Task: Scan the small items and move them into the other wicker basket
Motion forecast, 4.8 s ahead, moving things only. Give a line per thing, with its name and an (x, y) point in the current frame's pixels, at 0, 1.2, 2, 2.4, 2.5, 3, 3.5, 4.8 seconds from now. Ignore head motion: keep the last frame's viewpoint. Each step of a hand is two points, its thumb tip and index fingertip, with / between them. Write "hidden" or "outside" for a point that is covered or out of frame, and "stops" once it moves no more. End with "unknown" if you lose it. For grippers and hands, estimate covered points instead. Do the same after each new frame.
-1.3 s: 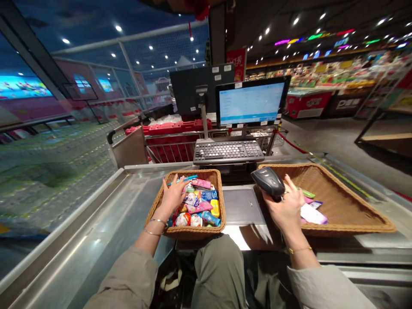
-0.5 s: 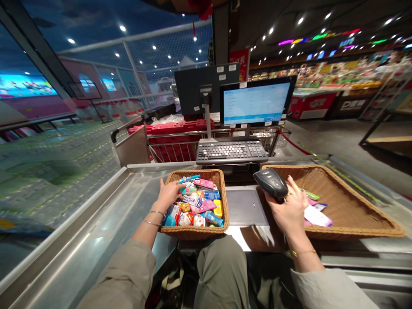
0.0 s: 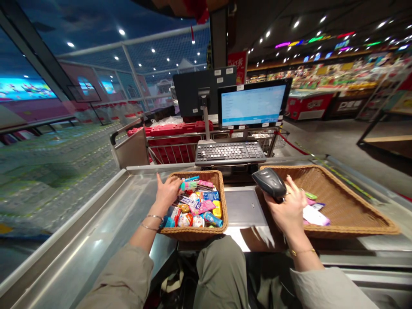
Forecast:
black handheld barcode scanner: (269, 183) (256, 189) (253, 192) (253, 193) (253, 193) (253, 193) (255, 193) (304, 193)
mint green and pink candy pack: (189, 185) (223, 176) (228, 176) (228, 175) (228, 175) (229, 174) (230, 173) (270, 179)
left hand: (180, 188)/(184, 183) (216, 184)/(215, 176) (221, 184)/(220, 176) (222, 184)/(221, 175) (222, 184)/(220, 175) (221, 181)/(220, 174) (223, 181)/(222, 173) (259, 187)/(259, 175)
right hand: (264, 191)/(270, 188) (259, 200)/(259, 196) (258, 203)/(257, 199) (257, 203)/(258, 199) (257, 203)/(258, 199) (258, 203)/(258, 200) (259, 203)/(260, 200) (301, 203)/(310, 190)

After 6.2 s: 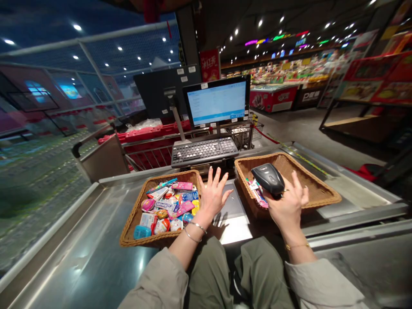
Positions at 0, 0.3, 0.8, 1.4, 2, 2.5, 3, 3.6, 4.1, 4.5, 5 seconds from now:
black handheld barcode scanner: (268, 179) (254, 179) (240, 180) (239, 179) (240, 180) stops
long white and purple snack packet: (165, 205) (165, 205) hidden hidden hidden (168, 204) (168, 204) (182, 206) (182, 203) (183, 200) (184, 197)
left hand: (231, 190)/(228, 174) (214, 193)/(210, 177) (181, 201)/(179, 188) (171, 210)/(179, 204) (173, 210)/(179, 210) (170, 195)/(176, 192) (153, 201)/(163, 199) (158, 208)/(163, 197) (194, 199)/(193, 191) (192, 192)/(196, 190) (169, 206)/(178, 206)
right hand: (263, 188)/(271, 178) (249, 187)/(256, 177) (238, 188)/(243, 178) (237, 188)/(241, 178) (237, 188)/(243, 179) (237, 189)/(243, 180) (238, 190)/(242, 181) (237, 189)/(242, 179) (239, 190)/(244, 180) (241, 190)/(247, 179) (239, 190)/(244, 180)

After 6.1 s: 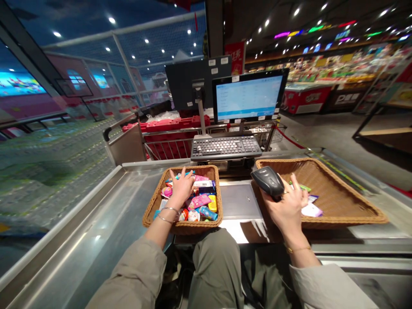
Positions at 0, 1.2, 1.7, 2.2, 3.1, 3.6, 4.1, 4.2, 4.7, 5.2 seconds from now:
black handheld barcode scanner: (268, 182) (257, 185) (254, 186) (258, 184) (308, 183) (334, 190) (323, 187) (315, 186) (282, 179) (270, 178)
long white and purple snack packet: (202, 184) (230, 166) (233, 166) (236, 165) (272, 178) (296, 192) stops
left hand: (196, 186)/(196, 184) (219, 173)/(219, 168) (222, 174)/(222, 168) (224, 172)/(224, 167) (254, 176)/(254, 172) (276, 177)/(289, 173) (262, 186)/(265, 174) (257, 188)/(259, 175) (214, 188)/(214, 176) (202, 211)/(198, 194)
right hand: (264, 190)/(271, 180) (260, 195)/(259, 188) (258, 196)/(257, 188) (262, 195)/(260, 185) (299, 191)/(310, 183) (322, 196)/(333, 192) (312, 194)/(321, 190) (305, 193)/(315, 188) (275, 186)/(283, 180) (264, 186)/(270, 181)

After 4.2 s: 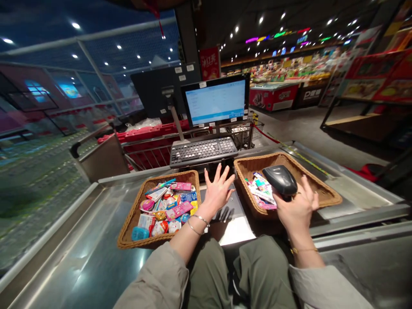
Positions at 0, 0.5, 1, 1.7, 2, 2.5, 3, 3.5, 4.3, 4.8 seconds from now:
black handheld barcode scanner: (280, 180) (253, 178) (242, 179) (240, 180) (237, 182) (231, 185) (227, 188) (227, 188) (248, 183) (280, 181)
pink candy box: (179, 210) (181, 210) (182, 209) (183, 203) (186, 193) (194, 183) (202, 179) (205, 177) (219, 173) (243, 176)
left hand: (233, 189)/(235, 176) (194, 195)/(193, 183) (184, 220)/(180, 203) (180, 212)/(183, 198) (182, 200)/(185, 186) (187, 188)/(191, 176) (196, 185)/(198, 173) (200, 184)/(200, 171) (214, 181)/(213, 166) (232, 180)/(238, 168)
right hand: (272, 188)/(281, 182) (247, 186)/(254, 179) (237, 187)/(242, 181) (236, 188)/(242, 182) (234, 191)/(240, 180) (233, 194)/(234, 184) (232, 197)/(230, 189) (233, 197)/(230, 190) (246, 191)/(251, 181) (272, 189)/(281, 182)

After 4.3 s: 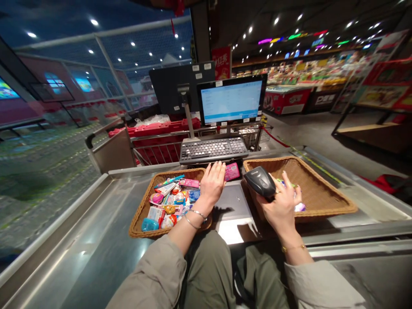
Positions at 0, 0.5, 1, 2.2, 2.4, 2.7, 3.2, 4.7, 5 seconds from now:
black handheld barcode scanner: (260, 183) (294, 184) (314, 190) (259, 180) (252, 179) stops
pink candy box: (231, 172) (255, 176) (268, 184) hidden hidden hidden hidden hidden hidden
blue snack packet: (194, 195) (194, 195) (194, 195) (194, 195) (194, 195) (194, 195) (194, 195) (196, 191) (195, 182)
left hand: (224, 179)/(225, 164) (243, 179)/(250, 168) (259, 182)/(267, 171) (201, 192)/(201, 177) (193, 192)/(193, 179) (193, 194)/(189, 187) (197, 197)/(192, 190) (189, 195)/(192, 191) (187, 189)/(192, 181)
right hand: (259, 191)/(263, 181) (286, 191)/(295, 185) (304, 195)/(315, 191) (253, 187)/(260, 182) (247, 187)/(254, 181) stops

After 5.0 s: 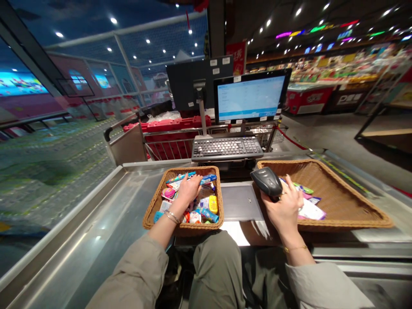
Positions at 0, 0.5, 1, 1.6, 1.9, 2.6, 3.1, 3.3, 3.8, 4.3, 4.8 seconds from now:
black handheld barcode scanner: (267, 183) (261, 184) (253, 187) (252, 188) (255, 188) (283, 186) (319, 189) (334, 192) (340, 193) (316, 186) (282, 179)
blue snack packet: (207, 179) (218, 169) (226, 166) (227, 166) (228, 166) (245, 169) (272, 177) (285, 178) (287, 197) (287, 197) hidden
left hand: (199, 186)/(203, 178) (210, 177)/(213, 169) (218, 175)/(221, 166) (220, 175)/(222, 166) (220, 175)/(223, 166) (235, 176)/(241, 167) (257, 180)/(266, 175) (271, 183)/(278, 174) (270, 192)/(273, 178) (250, 191)/(252, 177) (212, 184)/(212, 173)
right hand: (262, 190)/(269, 182) (262, 194)/(265, 181) (261, 199)/(258, 192) (257, 199)/(256, 194) (262, 199)/(259, 192) (281, 196)/(287, 184) (311, 198)/(320, 191) (323, 199)/(334, 195) (327, 199)/(341, 196) (304, 192)/(316, 191) (273, 186)/(281, 183)

